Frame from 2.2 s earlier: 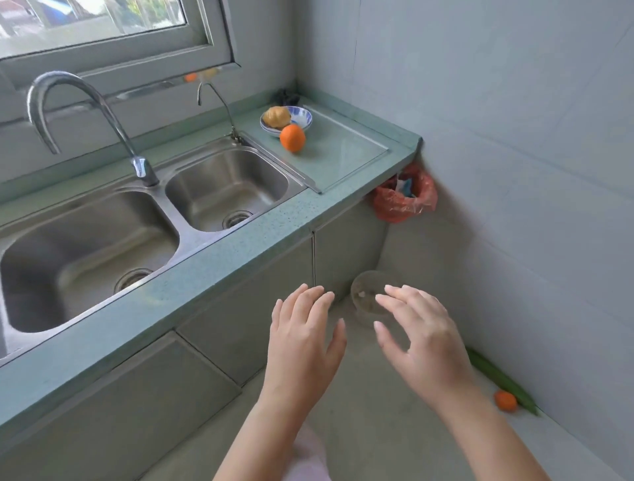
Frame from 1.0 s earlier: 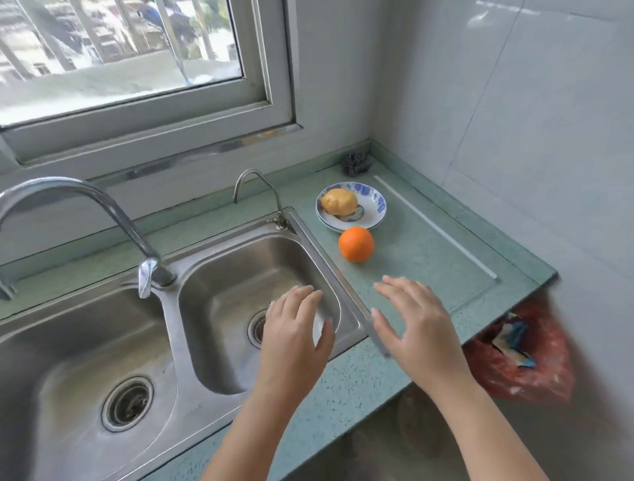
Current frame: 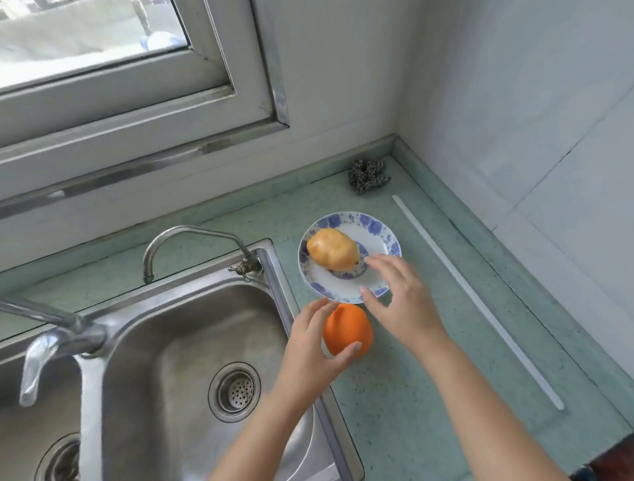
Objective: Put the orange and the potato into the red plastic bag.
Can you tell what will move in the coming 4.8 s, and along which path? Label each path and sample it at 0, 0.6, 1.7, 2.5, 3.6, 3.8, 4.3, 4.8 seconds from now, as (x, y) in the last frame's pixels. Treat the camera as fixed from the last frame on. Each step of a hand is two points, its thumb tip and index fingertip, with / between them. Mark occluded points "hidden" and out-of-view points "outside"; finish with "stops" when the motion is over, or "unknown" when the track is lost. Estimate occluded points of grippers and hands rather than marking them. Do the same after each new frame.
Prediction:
round orange: (348, 331) (351, 331) (339, 333) (261, 398) outside outside hidden hidden
yellow-brown potato: (333, 250) (331, 250) (338, 255) (310, 330) outside outside hidden hidden
left hand: (365, 344)/(343, 298) (367, 344)/(346, 299) (354, 346)/(332, 307) (279, 421)/(242, 376) outside unknown
right hand: (360, 285)/(364, 260) (326, 262)/(332, 231) (329, 269)/(338, 235) (297, 359)/(306, 305) outside unknown

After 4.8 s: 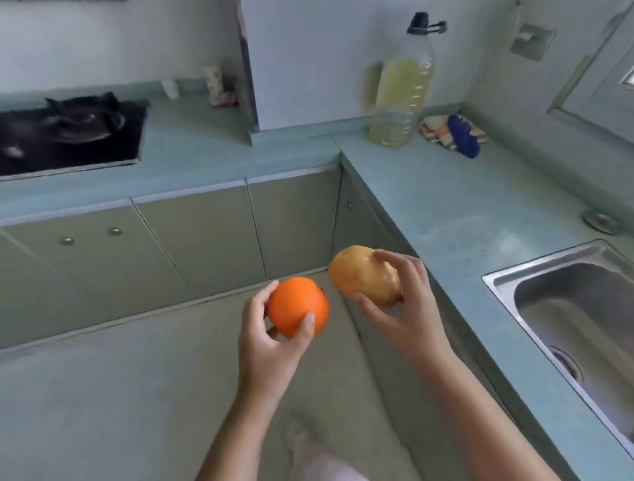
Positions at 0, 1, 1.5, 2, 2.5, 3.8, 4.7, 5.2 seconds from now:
round orange: (297, 307) outside outside outside outside outside outside outside
yellow-brown potato: (366, 277) outside outside outside outside outside outside outside
left hand: (312, 318)/(282, 281) outside outside outside outside outside outside outside
right hand: (354, 298)/(367, 254) outside outside outside outside outside outside outside

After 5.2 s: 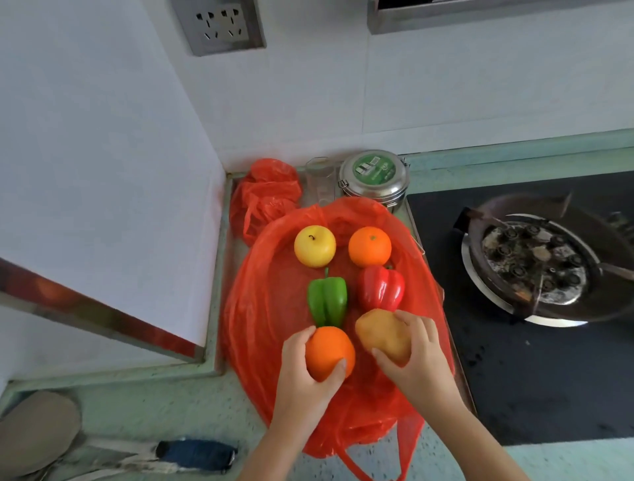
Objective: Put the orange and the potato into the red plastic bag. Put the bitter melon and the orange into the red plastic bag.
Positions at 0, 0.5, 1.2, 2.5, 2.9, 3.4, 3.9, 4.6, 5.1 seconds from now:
yellow-brown potato: (384, 336) (382, 341) (382, 342) (385, 349) (385, 349) (385, 349) (385, 349) hidden hidden
left hand: (347, 360)/(317, 324) (348, 353)/(324, 315) (347, 352)/(319, 315) (306, 416)/(306, 363) outside/(314, 443) outside unknown
right hand: (372, 350)/(392, 310) (370, 356)/(387, 311) (369, 354)/(385, 308) (350, 418)/(364, 366) outside/(383, 472) outside unknown

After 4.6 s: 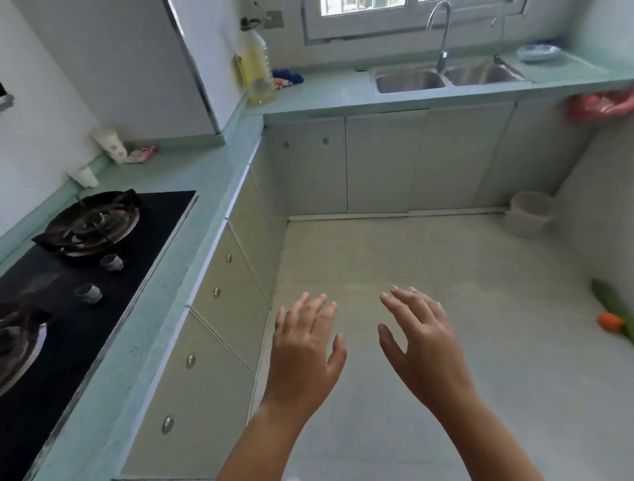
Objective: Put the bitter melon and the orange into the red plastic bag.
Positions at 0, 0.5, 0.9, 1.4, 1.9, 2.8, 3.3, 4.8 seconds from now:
left hand: (337, 332)/(333, 303) (410, 252)/(412, 238) (401, 176)/(405, 168) (417, 155)/(421, 152) (465, 113)/(469, 110) (555, 85)/(563, 84) (587, 86)/(598, 84) outside
right hand: (382, 324)/(383, 295) (452, 259)/(459, 246) (430, 173)/(440, 166) (440, 155)/(448, 152) (495, 108)/(502, 108) (587, 79)/(598, 81) (615, 89)/(630, 87) outside

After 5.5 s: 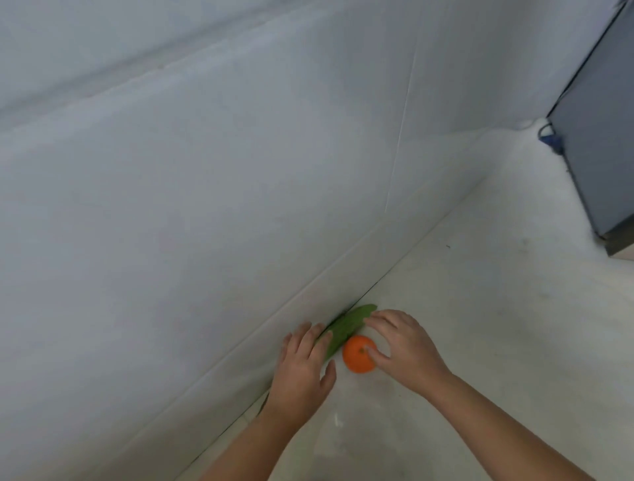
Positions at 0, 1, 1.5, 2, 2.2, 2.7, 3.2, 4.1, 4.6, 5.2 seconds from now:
long green bitter melon: (332, 338) (318, 353) (325, 359) (330, 364) (340, 355) (379, 332) (468, 200) hidden hidden hidden
orange with green stem spot: (360, 354) (359, 360) (352, 374) (372, 368) (378, 366) (444, 332) (593, 222) hidden hidden hidden
left hand: (331, 362)/(330, 333) (322, 379)/(313, 362) (321, 385)/(308, 354) (330, 387)/(315, 358) (340, 383)/(325, 354) (379, 359)/(369, 327) (477, 224)/(464, 171) unknown
right hand: (366, 347)/(365, 330) (355, 367)/(351, 343) (349, 388)/(341, 353) (367, 384)/(360, 348) (372, 383)/(365, 344) (429, 349)/(438, 308) (560, 240)/(604, 155) unknown

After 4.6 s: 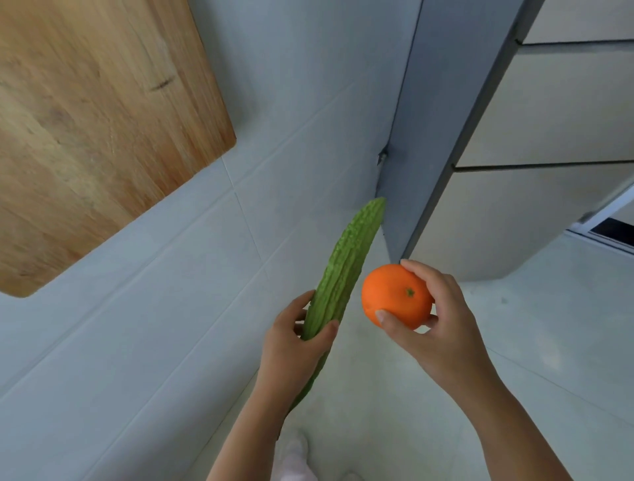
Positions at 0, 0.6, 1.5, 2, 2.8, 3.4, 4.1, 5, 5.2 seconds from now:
long green bitter melon: (330, 300) (357, 243) outside outside hidden outside outside outside outside
orange with green stem spot: (397, 298) (422, 257) outside outside hidden hidden hidden outside outside
left hand: (335, 322)/(320, 288) (354, 262)/(351, 232) (628, 354)/outside outside unknown
right hand: (377, 319)/(398, 263) (395, 271)/(437, 224) outside outside unknown

